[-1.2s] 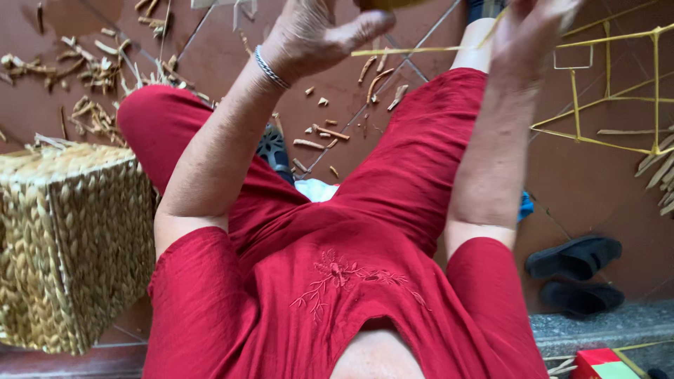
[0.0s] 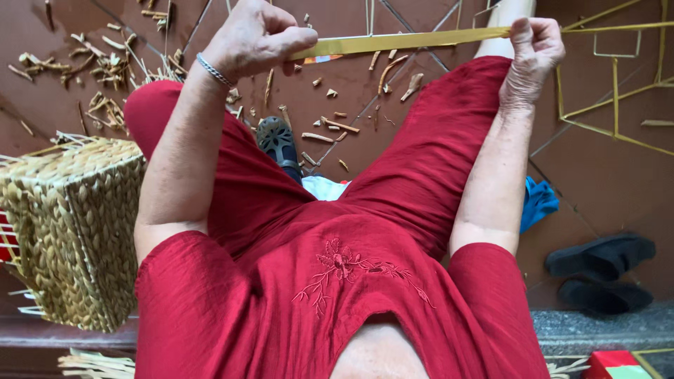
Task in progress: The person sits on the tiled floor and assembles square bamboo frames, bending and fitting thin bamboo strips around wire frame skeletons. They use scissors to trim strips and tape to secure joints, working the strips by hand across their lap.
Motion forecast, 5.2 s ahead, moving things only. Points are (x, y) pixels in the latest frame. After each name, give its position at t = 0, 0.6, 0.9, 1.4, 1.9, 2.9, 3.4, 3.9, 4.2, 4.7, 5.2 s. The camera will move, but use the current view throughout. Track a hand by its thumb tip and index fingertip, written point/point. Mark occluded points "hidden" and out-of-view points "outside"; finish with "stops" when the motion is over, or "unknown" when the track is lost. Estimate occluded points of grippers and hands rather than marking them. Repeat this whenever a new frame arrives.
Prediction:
yellow tape roll with pulled-out strip: (400, 41) (369, 34) (373, 28) (379, 28) (379, 33) (378, 50) (363, 58) (380, 51) (385, 49) (378, 53) (394, 47)
yellow-taped wire box frame: (405, 16) (405, 16) (405, 16) (405, 16) (381, 51) (360, 69) (333, 92) (351, 92) (362, 88) (380, 81) (416, 64)
left hand: (311, 37)/(304, 54) (236, 42)/(231, 49) (246, 38)/(226, 44) (246, 35)/(240, 28) (273, 59)/(259, 62) (306, 88)/(307, 87) (318, 92)/(313, 93) (316, 92)/(317, 88) (315, 93)/(311, 95) (317, 98)/(314, 95) (314, 99)/(305, 97)
right hand: (524, 15)/(523, 24) outside/(534, 7) outside/(533, 4) (529, 7)/outside outside (434, 15)/(446, 12) (409, 20)/(403, 25) (327, 64)/(335, 45) (355, 61)/(359, 49) outside/(429, 18) outside

